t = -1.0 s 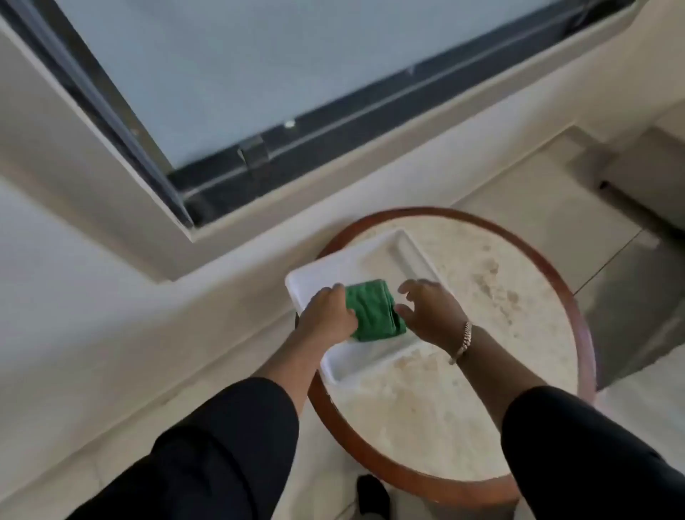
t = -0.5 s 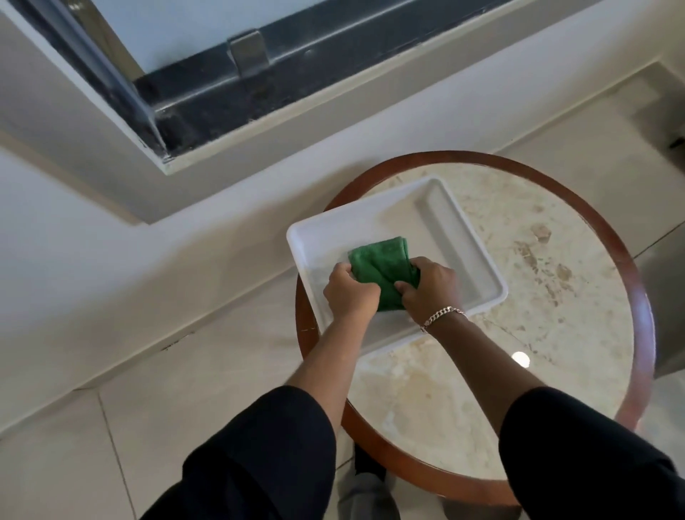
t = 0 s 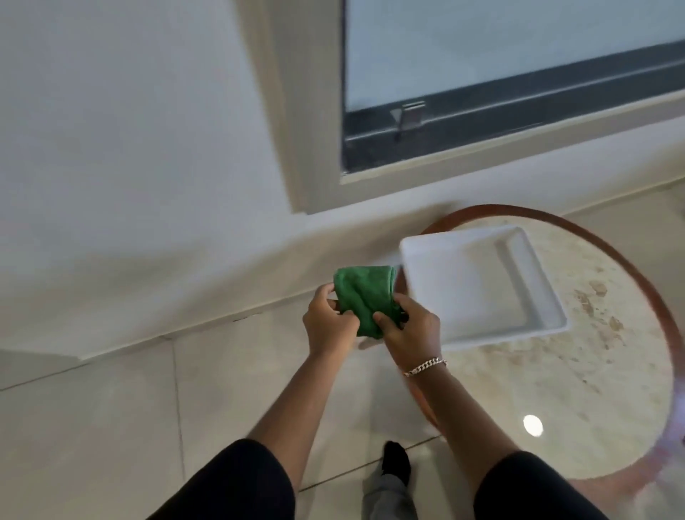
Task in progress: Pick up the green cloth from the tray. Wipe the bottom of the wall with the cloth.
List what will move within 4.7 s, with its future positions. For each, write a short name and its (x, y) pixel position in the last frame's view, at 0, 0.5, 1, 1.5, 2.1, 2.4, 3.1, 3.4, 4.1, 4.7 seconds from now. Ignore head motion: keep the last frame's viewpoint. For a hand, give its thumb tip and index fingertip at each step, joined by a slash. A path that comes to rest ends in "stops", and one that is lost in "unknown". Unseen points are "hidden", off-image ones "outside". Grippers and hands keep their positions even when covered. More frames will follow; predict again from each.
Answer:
green cloth: (366, 299) (241, 349) (240, 339) (262, 324) (258, 325) (241, 332) (233, 332) (260, 328) (240, 331) (238, 331)
left hand: (346, 314)/(339, 284) (228, 362)/(222, 344) (220, 359)/(209, 345) (218, 350)/(204, 336) (216, 351)/(201, 336) stops
right hand: (378, 317)/(385, 304) (250, 356)/(251, 347) (247, 341)/(254, 333) (253, 331)/(255, 320) (251, 332)/(252, 321) (230, 343)/(232, 328) (225, 342)/(224, 329) (246, 333)/(249, 322) (231, 341)/(229, 329) (229, 342)/(226, 328)

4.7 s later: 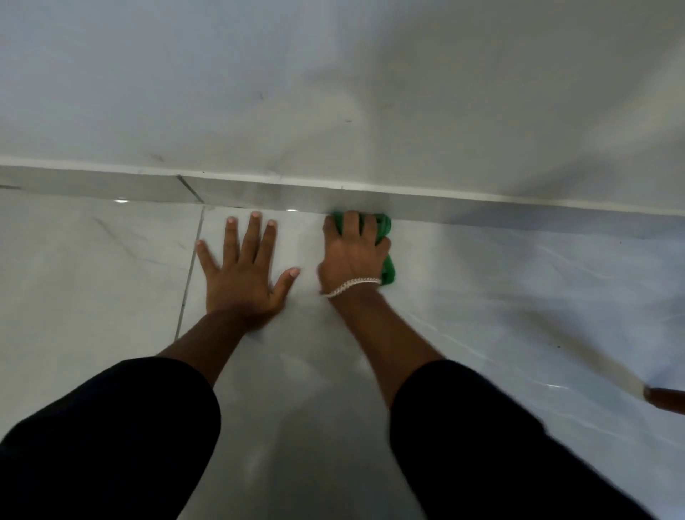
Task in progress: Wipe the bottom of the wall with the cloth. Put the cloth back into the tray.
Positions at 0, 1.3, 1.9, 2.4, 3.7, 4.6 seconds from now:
green cloth: (362, 241) (429, 244) (390, 232) (300, 208) (442, 229) hidden
right hand: (336, 258)/(336, 225) (411, 257)/(403, 226) (392, 235)/(398, 207) (324, 205)/(343, 205) (443, 250)/(436, 235) unknown

